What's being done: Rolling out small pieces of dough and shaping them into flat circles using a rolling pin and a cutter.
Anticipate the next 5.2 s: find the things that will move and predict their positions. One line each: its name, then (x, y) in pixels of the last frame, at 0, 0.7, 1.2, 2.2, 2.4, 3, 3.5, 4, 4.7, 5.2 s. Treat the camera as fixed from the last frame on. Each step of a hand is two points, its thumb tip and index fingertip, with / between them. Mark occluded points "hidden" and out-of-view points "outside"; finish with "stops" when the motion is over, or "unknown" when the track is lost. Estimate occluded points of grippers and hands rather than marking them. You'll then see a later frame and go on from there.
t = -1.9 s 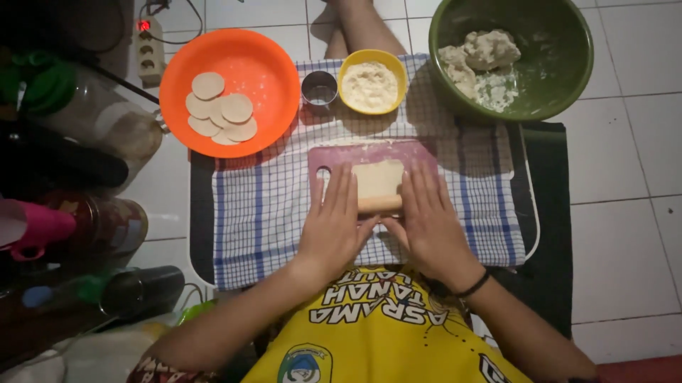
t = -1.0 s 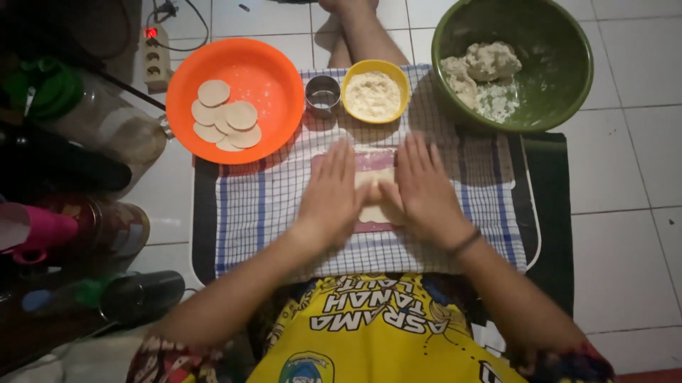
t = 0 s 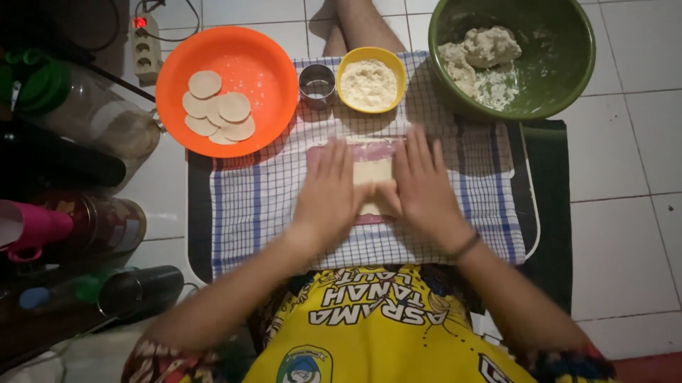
wooden rolling pin: (376, 193) (373, 197) (371, 176) (379, 204) (378, 204) (384, 202) (384, 223) (438, 155) (449, 121) (447, 122)
rolled dough piece: (373, 179) (373, 179) (373, 179) (373, 179) (373, 179) (373, 179) (373, 179) (395, 200) (409, 198) (406, 194)
left hand: (382, 186)/(355, 148) (379, 194)/(352, 153) (365, 154)/(341, 128) (373, 221)/(354, 184) (373, 207)/(353, 173) (370, 204)/(364, 171) (378, 180)/(373, 167) (380, 175)/(374, 169) (385, 189)/(387, 179) (386, 182)/(386, 172)
right hand: (381, 182)/(396, 138) (378, 188)/(398, 141) (374, 153)/(400, 110) (378, 211)/(403, 167) (380, 198)/(401, 154) (386, 214)/(402, 170) (402, 228)/(405, 207) (462, 177)/(460, 157) (470, 162)/(475, 158) (467, 163)/(471, 160)

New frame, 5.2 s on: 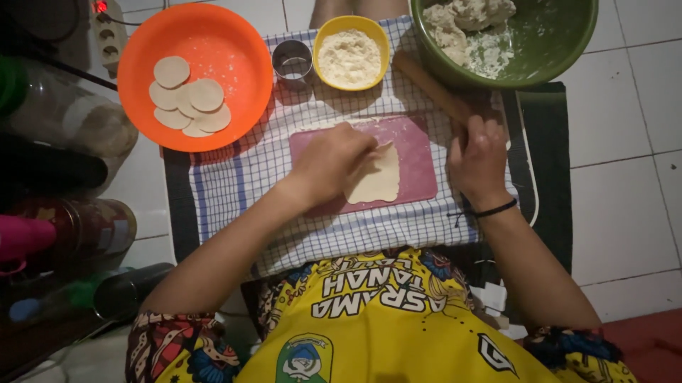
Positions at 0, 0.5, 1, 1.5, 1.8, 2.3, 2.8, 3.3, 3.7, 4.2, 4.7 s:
rolled dough piece: (376, 174) (366, 167) (364, 164) (365, 160) (365, 158) (370, 157) (370, 156) (369, 156) stops
left hand: (374, 162)/(373, 152) (367, 208)/(352, 191) (370, 210)/(362, 193) (367, 183)/(357, 182) (366, 189)/(358, 178) (374, 192)/(369, 184) (373, 190)/(370, 182) (374, 188)/(370, 180) (371, 186)/(368, 181) (372, 183)/(367, 177) (363, 167)/(360, 163)
right hand: (459, 136)/(463, 133) (398, 196)/(400, 180) (386, 197)/(386, 188) (382, 186)/(382, 179) (381, 179)/(383, 172) (394, 187)/(387, 171) (397, 183)/(390, 170) (400, 168)/(390, 165) (400, 173)/(390, 152) (390, 170)/(387, 168) (383, 155)/(382, 154)

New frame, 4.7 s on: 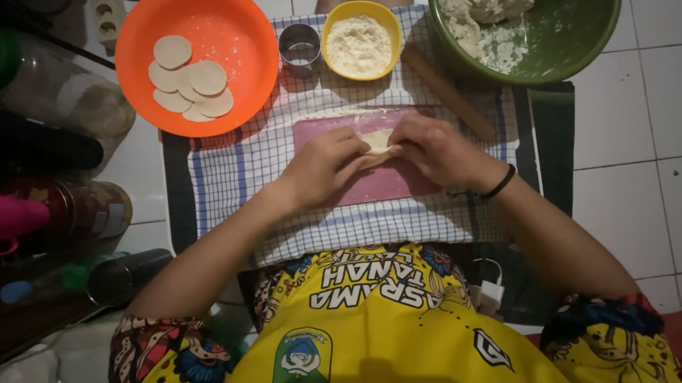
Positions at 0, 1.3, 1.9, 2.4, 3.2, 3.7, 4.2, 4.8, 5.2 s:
round metal cutter: (299, 47) (299, 47) (299, 47) (300, 47) (366, 160) (365, 163) (367, 164) (366, 165) (360, 158)
left hand: (371, 160)/(368, 156) (359, 190)/(355, 177) (313, 81)/(284, 27) (317, 69)/(292, 69) (365, 188)/(360, 153) (367, 205)/(370, 138) (361, 178)/(360, 140) (365, 182)/(365, 149) (360, 177)/(360, 144)
right hand: (391, 149)/(390, 148) (400, 172)/(399, 162) (386, 197)/(376, 182) (388, 191)/(393, 186) (411, 170)/(398, 150) (420, 167)/(398, 153) (387, 178)/(383, 146) (365, 191)/(377, 140) (366, 187)/(373, 150)

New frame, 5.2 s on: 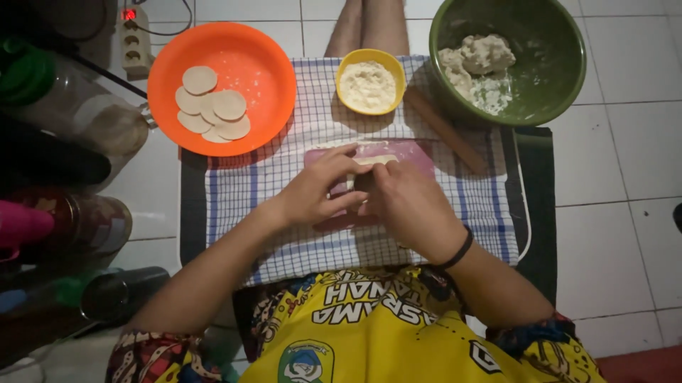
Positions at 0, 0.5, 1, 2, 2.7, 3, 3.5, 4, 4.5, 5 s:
round metal cutter: (365, 184) (363, 185) (359, 188) (369, 180) (322, 119) (316, 112) stops
rolled dough piece: (376, 161) (376, 161) (381, 168) (388, 179) (374, 184) (380, 188) (417, 170) (402, 171) (391, 169) (391, 169)
flat dough circle: hidden hidden hidden (372, 192) (372, 192) (372, 192) (372, 188) (373, 200) (365, 197) (256, 108)
left hand: (366, 202)/(367, 172) (365, 218)/(370, 150) (365, 220)/(369, 155) (369, 203)/(360, 192) (329, 136)/(324, 130) (348, 154)/(350, 139) (376, 204)/(377, 169) (375, 199)/(375, 184) (357, 188)/(358, 176) (248, 105)/(247, 101)
right hand: (369, 213)/(377, 178) (359, 216)/(365, 181) (353, 219)/(356, 186) (402, 173)/(401, 165) (388, 182)/(395, 169) (393, 189)/(394, 179) (427, 174)/(428, 163) (380, 213)/(378, 183) (380, 191)/(376, 182) (273, 104)/(271, 100)

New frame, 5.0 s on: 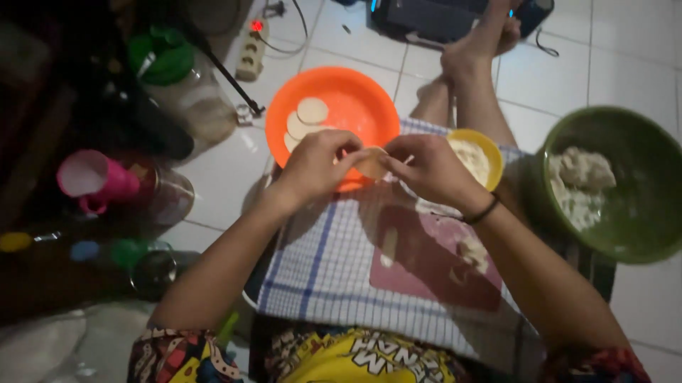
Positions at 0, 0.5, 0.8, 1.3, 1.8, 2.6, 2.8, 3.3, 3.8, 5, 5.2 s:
rolled dough piece: (471, 255) (471, 255) (471, 255) (471, 255) (465, 245) (488, 247) (505, 234) stops
flat dough circle: (372, 164) (327, 109) (319, 112) (346, 101) stops
left hand: (362, 157)/(362, 153) (317, 105)/(318, 102) (315, 113)/(315, 104) (406, 237)/(413, 228) (465, 260)/(468, 231) (493, 248)/(502, 239) (510, 248)/(501, 233) (551, 160)/(554, 150) (543, 159)/(524, 164) (541, 160)/(515, 167) (538, 161)/(519, 168)
right hand: (385, 163)/(383, 158) (349, 107)/(340, 101) (351, 114)/(343, 109) (462, 228)/(457, 224) (468, 265)/(470, 238) (498, 263)/(497, 248) (570, 228)/(564, 224) (527, 198)/(514, 186) (563, 229)/(545, 184) (555, 219)/(542, 194) (530, 212)/(521, 182)

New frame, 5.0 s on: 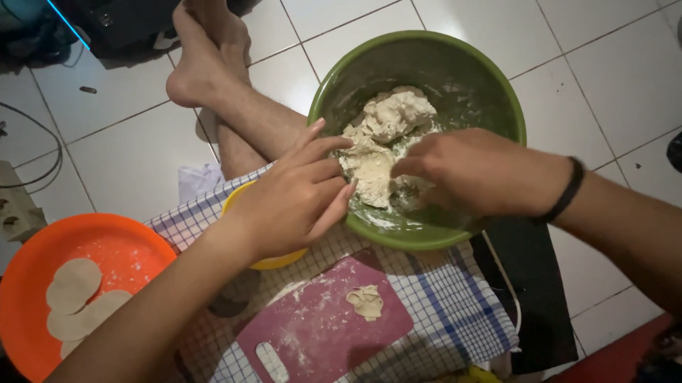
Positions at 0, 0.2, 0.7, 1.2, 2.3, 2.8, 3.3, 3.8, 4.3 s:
small dough lump: hidden hidden hidden hidden (398, 168) (418, 169) (382, 171) (379, 176) (388, 178)
left hand: (349, 190)/(333, 204) (347, 191)/(338, 201) (348, 193)/(341, 206) (348, 200)/(332, 212) (368, 189)/(363, 167) (362, 198)/(339, 188) (373, 179)/(368, 173) (367, 183)/(360, 182) (364, 183)/(353, 168)
right hand: (424, 200)/(398, 176) (399, 197)/(370, 174) (401, 189)/(362, 180) (393, 195)/(377, 183) (412, 174)/(400, 156) (424, 184)/(407, 149) (384, 184)/(380, 171) (393, 183)/(383, 173) (401, 185)/(389, 173)

